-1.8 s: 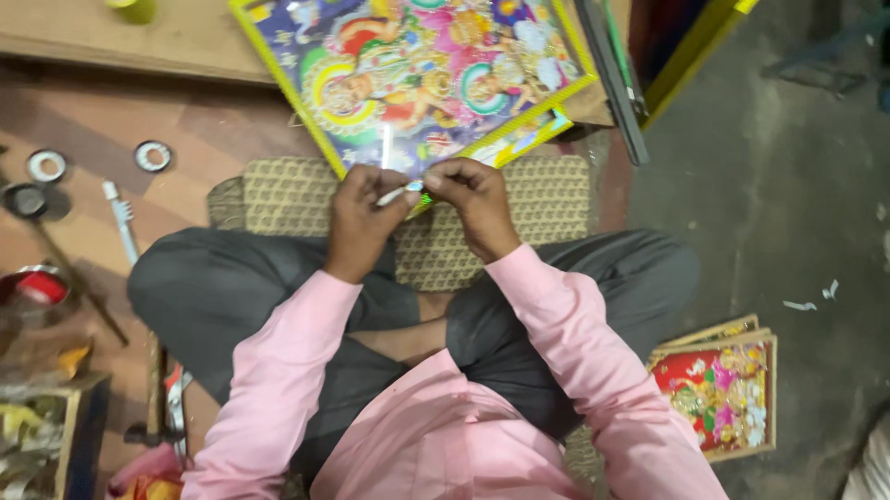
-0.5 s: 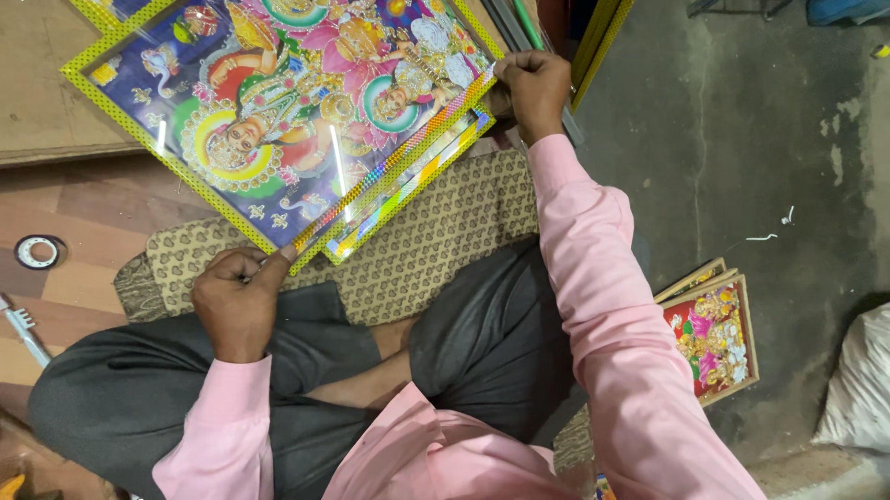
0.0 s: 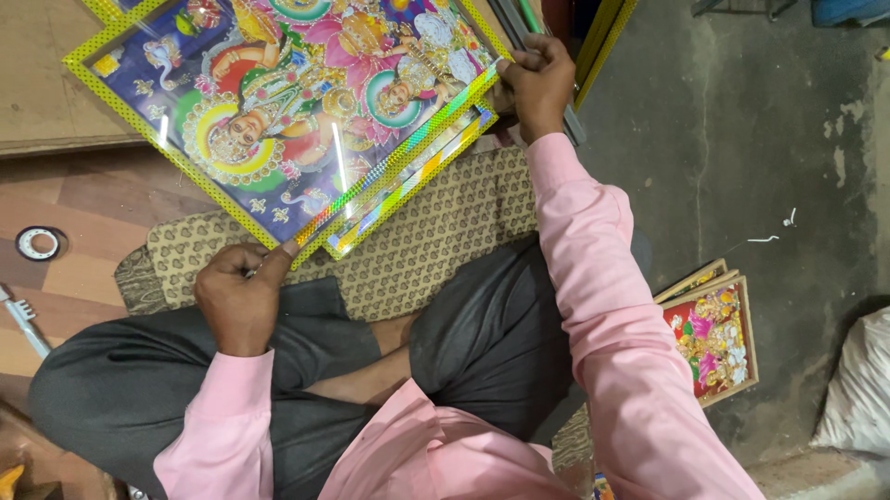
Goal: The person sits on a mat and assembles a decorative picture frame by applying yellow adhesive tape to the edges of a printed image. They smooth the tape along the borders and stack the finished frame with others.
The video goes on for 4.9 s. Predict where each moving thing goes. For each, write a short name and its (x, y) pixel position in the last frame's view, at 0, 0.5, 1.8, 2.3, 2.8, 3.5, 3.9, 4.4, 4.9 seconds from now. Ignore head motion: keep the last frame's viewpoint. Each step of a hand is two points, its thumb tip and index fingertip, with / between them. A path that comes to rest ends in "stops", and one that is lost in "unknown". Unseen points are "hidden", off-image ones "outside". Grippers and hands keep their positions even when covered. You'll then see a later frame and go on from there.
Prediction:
small cutting blade: hidden hidden hidden hidden hidden hidden (329, 223) (350, 206) (371, 189)
left hand: (290, 248)/(272, 272) (297, 243)/(268, 241) (298, 246)/(257, 232) (299, 242)/(269, 220) (306, 206)/(269, 194) (298, 218)/(271, 198) (298, 218)/(285, 204) (294, 224)/(289, 209) (296, 224)/(297, 224)
right hand: (502, 59)/(518, 40) (512, 48)/(515, 42) (505, 42)/(516, 40) (308, 224)/(362, 164) (496, 79)/(503, 72) (507, 71)/(505, 66) (335, 230)/(318, 208) (329, 237)/(313, 217) (387, 186)/(377, 159)

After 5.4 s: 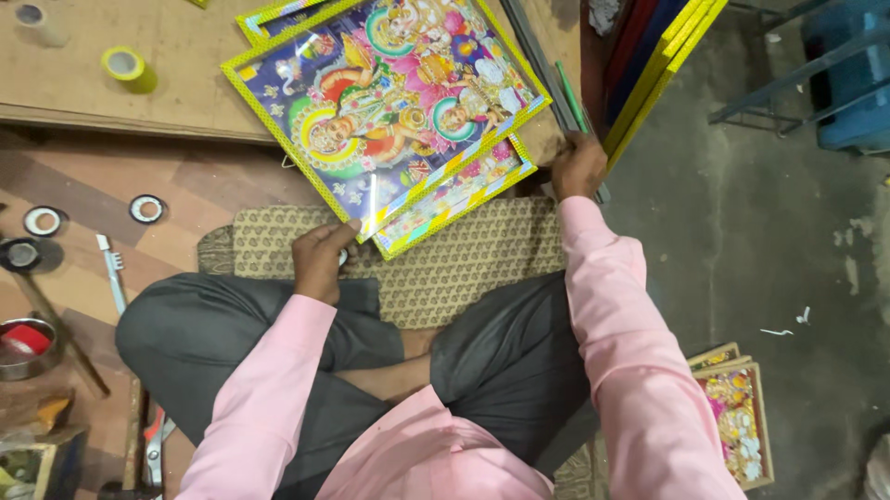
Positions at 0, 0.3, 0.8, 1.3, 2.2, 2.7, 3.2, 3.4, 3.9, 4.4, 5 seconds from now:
yellow-bordered deity picture frame: (387, 87) (387, 87) (392, 107) (373, 91) (382, 102) stops
small holographic tape roll: (342, 257) (356, 257) (344, 252) (331, 247) (385, 245) (391, 232) (351, 236) (346, 241) stops
left hand: (355, 225)/(355, 233) (371, 223)/(373, 228) (262, 189)/(248, 180) (335, 209)/(338, 207) (416, 258)/(361, 184) (404, 240)/(390, 249) (375, 232)/(348, 251) (375, 234)/(353, 237) (376, 232)/(357, 233) stops
right hand: (571, 136)/(572, 124) (460, 194)/(475, 184) (455, 196)/(456, 165) (471, 141)/(470, 120) (420, 229)/(409, 219) (428, 215)/(428, 211) (523, 153)/(523, 151) (526, 155)/(527, 153) (526, 155)/(527, 154) (525, 152)/(533, 144) (527, 149)/(533, 144)

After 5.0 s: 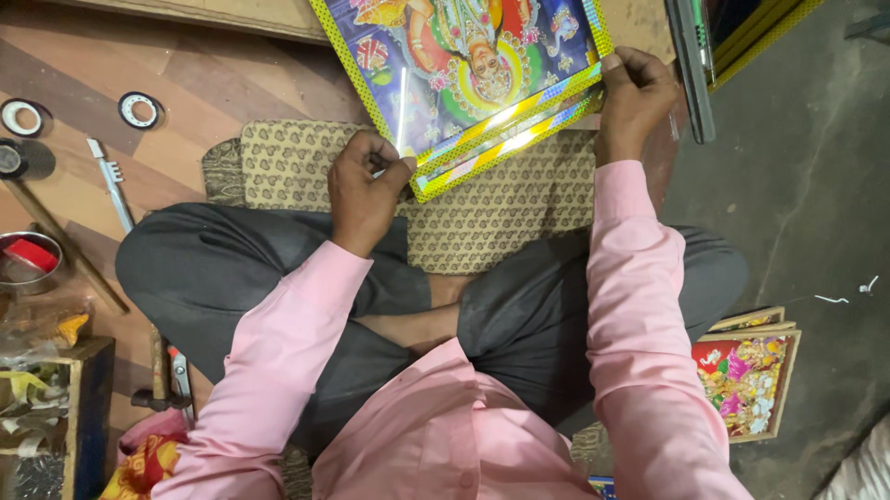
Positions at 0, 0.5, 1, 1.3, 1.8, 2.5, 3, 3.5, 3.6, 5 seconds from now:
yellow-bordered deity picture frame: (445, 14) (445, 14) (445, 14) (445, 14) (445, 14) (445, 14) (445, 14) (445, 14) (445, 14) (416, 17)
small holographic tape roll: (378, 171) (377, 171) hidden hidden hidden hidden (393, 177) hidden hidden (270, 149)
small cutting blade: hidden hidden hidden hidden hidden (454, 168) (426, 172) hidden hidden hidden
left hand: (410, 162)/(393, 160) (408, 165)/(391, 161) (407, 160)/(390, 157) (405, 158)/(386, 151) (404, 156)/(381, 145) (400, 152)/(390, 149) (401, 150)/(394, 145) (406, 151)/(391, 151) (413, 154)/(396, 153) (259, 92)/(275, 111)
right hand: (608, 60)/(616, 53) (608, 58)/(616, 53) (477, 120)/(555, 87) (433, 144)/(510, 93) (668, 60)/(671, 57) (450, 179)/(448, 149) (423, 182)/(417, 154) (604, 69)/(609, 44) (644, 58)/(646, 33) (582, 60)/(564, 40)

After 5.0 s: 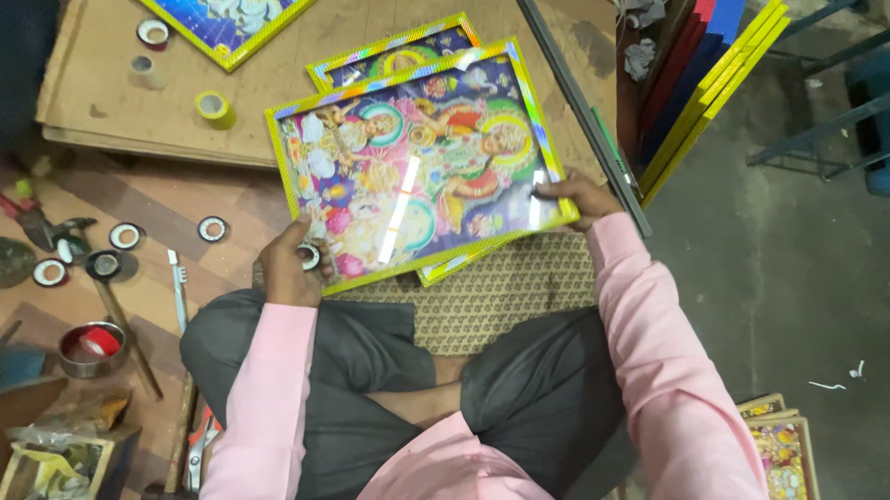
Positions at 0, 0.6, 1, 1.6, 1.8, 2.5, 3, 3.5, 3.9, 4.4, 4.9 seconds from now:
yellow-bordered deity picture frame: (421, 164) (417, 139) stops
small holographic tape roll: (307, 257) (371, 250) (411, 263) (414, 267) (413, 269) (337, 283) (339, 286) (340, 286) (341, 286) (351, 280) (352, 281)
left hand: (305, 217)/(315, 230) (370, 235)/(325, 195) (434, 276)/(393, 206) (440, 278)/(411, 217) (440, 279)/(407, 222) (368, 272)/(353, 283) (363, 276)/(355, 265) (364, 275)/(361, 266) (365, 277)/(364, 271) (377, 269)/(367, 270) (377, 272)/(367, 272)
right hand: (541, 188)/(527, 176) (530, 159)/(535, 145) (444, 252)/(430, 239) (444, 258)/(434, 252) (443, 261)/(437, 256) (579, 164)/(575, 160) (568, 157)/(568, 160) (566, 156)/(567, 160) (569, 153)/(577, 151) stops

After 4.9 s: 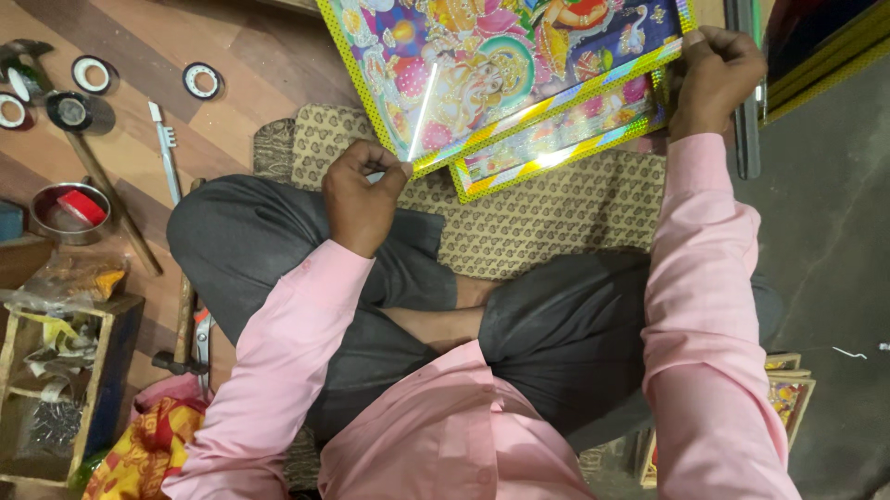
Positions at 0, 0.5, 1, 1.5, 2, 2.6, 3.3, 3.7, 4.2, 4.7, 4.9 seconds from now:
yellow-bordered deity picture frame: (489, 18) (489, 18) (489, 18) (489, 18) (489, 18) (489, 18) (489, 18) (489, 18) (489, 18) outside outside
small holographic tape roll: (374, 175) hidden hidden hidden hidden hidden (401, 180) (397, 182) (393, 186) (442, 212) (386, 143)
small cutting blade: hidden hidden hidden hidden hidden hidden (437, 179) (553, 154) hidden hidden hidden
left hand: (405, 168)/(393, 166) (404, 164)/(383, 132) (415, 155)/(388, 125) (415, 156)/(390, 127) (420, 153)/(399, 123) (417, 153)/(411, 133) (409, 151)/(414, 149) (429, 162)/(419, 164) (416, 150)/(416, 157) (468, 168)/(473, 167) (386, 111)/(363, 82)
right hand: (691, 37)/(698, 36) (558, 89)/(632, 69) (537, 118)/(567, 78) (706, 94)/(699, 94) (567, 137)/(573, 108) (446, 184)/(439, 160) (448, 192)/(439, 165) (575, 122)/(580, 99) (709, 72)/(725, 53) (533, 130)/(552, 86) (563, 137)/(577, 88)

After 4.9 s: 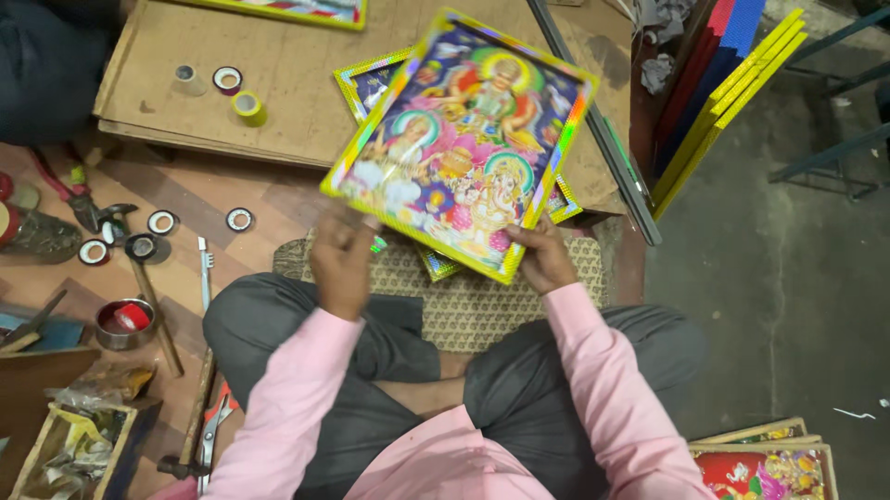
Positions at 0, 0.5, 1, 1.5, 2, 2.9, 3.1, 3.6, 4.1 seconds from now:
yellow-bordered deity picture frame: (462, 143) (430, 146) (434, 138) stops
small holographic tape roll: (374, 244) (385, 277) (422, 274) (441, 272) (448, 265) (410, 282) stops
left hand: (373, 221)/(356, 205) (394, 244)/(396, 248) (417, 257)/(396, 213) (464, 287)/(427, 215) (460, 274)/(445, 283) (434, 277)/(426, 267) (437, 276)/(429, 265) (436, 277)/(429, 273) (441, 276)/(427, 273)
right hand: (508, 230)/(512, 198) (526, 186)/(524, 172) (546, 166)/(559, 148) (473, 262)/(464, 252) (474, 257)/(474, 253) (576, 192)/(575, 192) (577, 192)/(578, 192) (578, 194)/(591, 181) (576, 186)/(580, 186)

